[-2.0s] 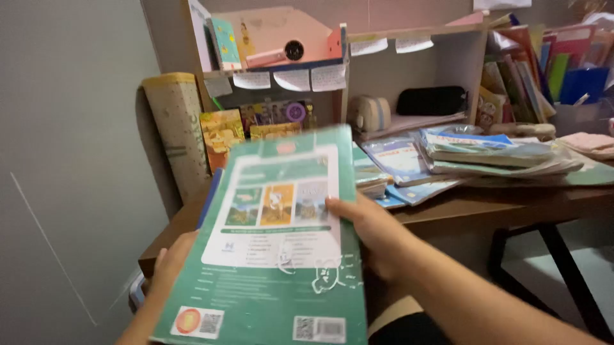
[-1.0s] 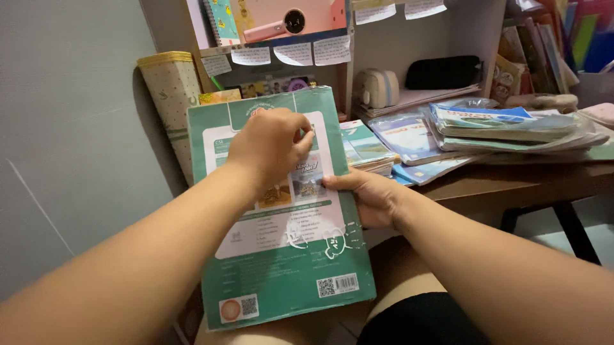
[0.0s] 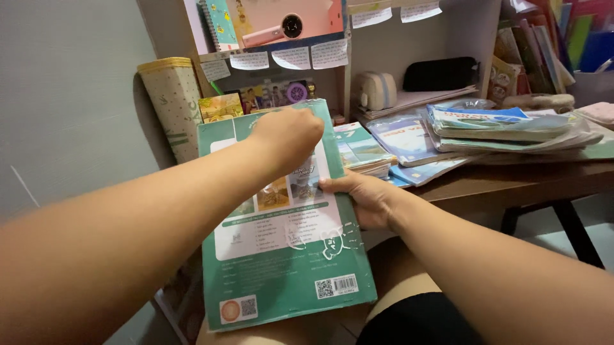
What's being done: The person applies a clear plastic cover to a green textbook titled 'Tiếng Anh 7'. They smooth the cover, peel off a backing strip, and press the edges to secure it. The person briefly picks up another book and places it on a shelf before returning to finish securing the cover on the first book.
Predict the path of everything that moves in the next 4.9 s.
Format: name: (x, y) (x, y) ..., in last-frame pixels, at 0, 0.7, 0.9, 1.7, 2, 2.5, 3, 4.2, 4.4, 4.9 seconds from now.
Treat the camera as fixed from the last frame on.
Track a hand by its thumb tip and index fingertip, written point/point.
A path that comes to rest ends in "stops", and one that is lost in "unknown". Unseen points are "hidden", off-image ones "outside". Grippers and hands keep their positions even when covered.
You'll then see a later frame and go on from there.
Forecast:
left hand: (302, 135)/(304, 134) (304, 139)/(301, 142) (300, 139)/(302, 149) (305, 147)/(298, 139) (302, 149)/(299, 134) (276, 134)/(266, 115) (222, 141)/(218, 144) (119, 214)/(139, 218) (129, 209)/(147, 216) (312, 175)/(318, 157)

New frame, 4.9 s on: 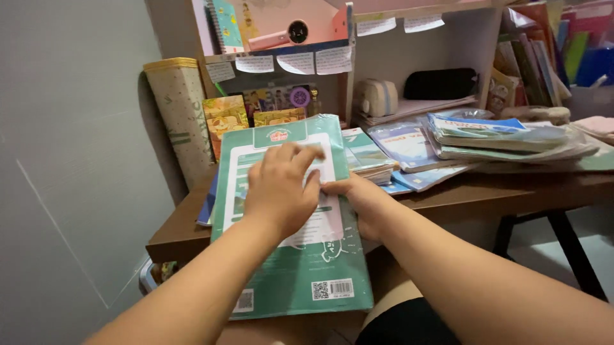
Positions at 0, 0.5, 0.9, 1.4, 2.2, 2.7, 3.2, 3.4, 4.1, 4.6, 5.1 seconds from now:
green Tiếng Anh 7 textbook in plastic cover: (284, 213) (287, 211) (290, 212) (322, 116) (286, 223) (289, 231) (290, 228) (292, 222) (295, 240) stops
white and red name label sticker: hidden hidden hidden (362, 55) (309, 146) (309, 146) (309, 146) (309, 146) hidden hidden hidden
left hand: (317, 176)/(323, 159) (325, 167)/(317, 157) (314, 171)/(288, 162) (328, 87)/(346, 79) (231, 194)/(194, 153) (299, 204)/(305, 179) (300, 209)/(280, 172) (304, 210)/(280, 174) (308, 216)/(264, 183) stops
right hand: (323, 186)/(326, 172) (325, 188)/(325, 171) (328, 187)/(329, 170) (295, 181)/(278, 95) (350, 212)/(353, 178) (345, 210)/(345, 184) (349, 209)/(359, 163) (325, 176)/(322, 160) (297, 174)/(304, 170) (297, 179)/(299, 170) (300, 173)/(305, 170)

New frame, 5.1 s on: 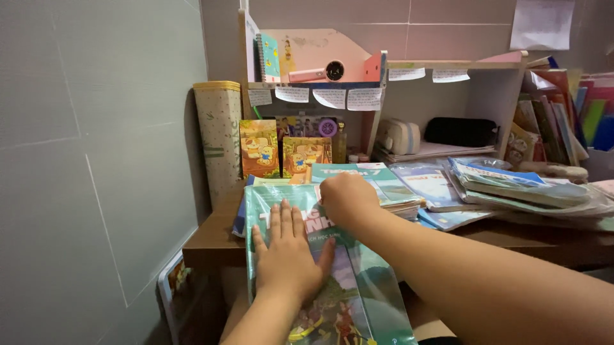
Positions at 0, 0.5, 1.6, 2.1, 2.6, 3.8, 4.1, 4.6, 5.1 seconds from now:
white and red name label sticker: hidden hidden hidden (326, 195) hidden (333, 185) (337, 184) (344, 183) (354, 181)
left hand: (331, 243)/(291, 209) (330, 243)/(291, 209) (331, 242)/(292, 209) (331, 244)/(292, 208) (333, 244)/(295, 207) (333, 246)/(315, 210) stops
right hand: (329, 200)/(333, 198) (324, 201)/(330, 200) (326, 204)/(334, 204) (332, 195)/(331, 195) (325, 199)/(329, 201) (346, 176)/(345, 184) (352, 176)/(343, 180) (364, 179)/(363, 180) (378, 179)/(372, 182)

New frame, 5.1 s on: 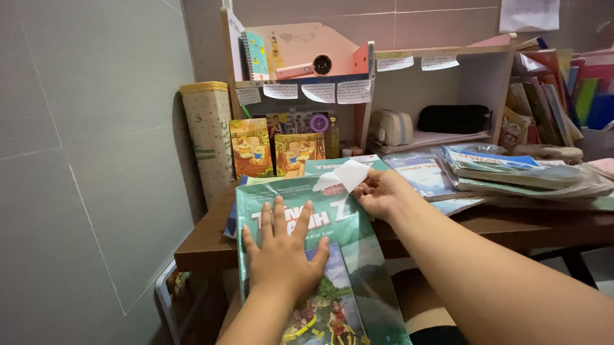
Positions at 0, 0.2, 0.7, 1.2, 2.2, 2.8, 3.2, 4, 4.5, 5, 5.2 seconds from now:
white and red name label sticker: (346, 175) (350, 175) (356, 173) (361, 173) (325, 195) (302, 221) (306, 223) (305, 219) (308, 225) (310, 220) (311, 221)
left hand: (324, 242)/(305, 204) (324, 243)/(307, 204) (325, 244)/(307, 202) (326, 246)/(309, 202) (296, 217)/(295, 190) (291, 212)/(286, 204) (298, 222)/(291, 211) (297, 224)/(291, 218) (305, 233)/(299, 224) (302, 228)/(296, 220) (303, 227)/(296, 222)
right hand: (370, 172)/(364, 176) (376, 171)/(371, 174) (381, 173)/(379, 171) (392, 171)/(392, 174) (334, 174)/(332, 171) (309, 219)/(304, 201) (321, 219)/(302, 209) (310, 224)/(306, 210) (314, 219)/(307, 215) (314, 233)/(303, 205) (313, 233)/(306, 200)

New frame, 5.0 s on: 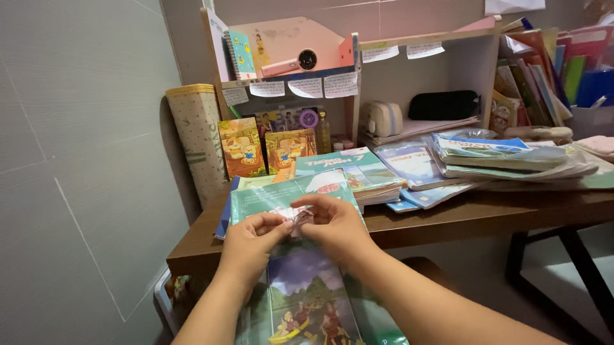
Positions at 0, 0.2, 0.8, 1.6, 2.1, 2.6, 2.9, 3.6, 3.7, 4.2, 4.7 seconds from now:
left hand: (292, 227)/(286, 220) (292, 226)/(286, 221) (279, 222)/(282, 219) (281, 224)/(282, 218) (274, 223)/(278, 218) (284, 227)/(286, 218) (280, 222)/(287, 217) (289, 234)/(290, 227) (289, 234)/(291, 228) (286, 232)/(288, 228) (283, 231)/(289, 225)
right hand: (303, 231)/(291, 204) (302, 232)/(294, 200) (309, 215)/(301, 207) (307, 219)/(302, 231) (308, 216)/(300, 215) (298, 215)/(294, 218) (303, 218)/(298, 215) (302, 225)/(298, 220) (300, 226)/(298, 222) (309, 221)/(295, 219) (295, 229)/(294, 221)

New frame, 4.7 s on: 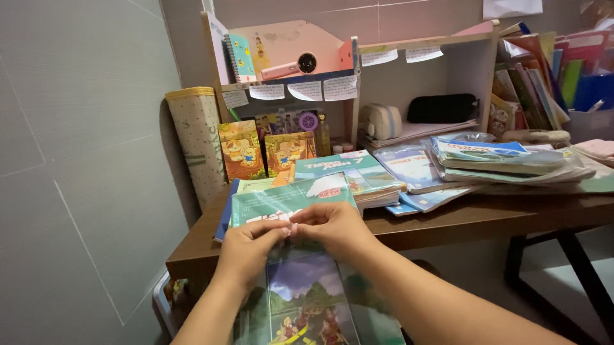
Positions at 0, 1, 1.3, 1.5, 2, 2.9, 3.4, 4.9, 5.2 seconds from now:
left hand: (282, 233)/(288, 227) (296, 226)/(292, 222) (307, 235)/(291, 232) (306, 231)/(289, 224) (304, 243)/(297, 229) (291, 228)/(291, 224) (290, 224)/(296, 220) (277, 224)/(297, 230) (288, 224)/(299, 229)
right hand: (294, 231)/(293, 223) (298, 221)/(304, 215) (300, 223)/(300, 226) (302, 222)/(298, 225) (304, 231)/(301, 228) (302, 230)/(296, 231) (299, 228)/(295, 224) (291, 232)/(296, 236) (295, 227)/(295, 229)

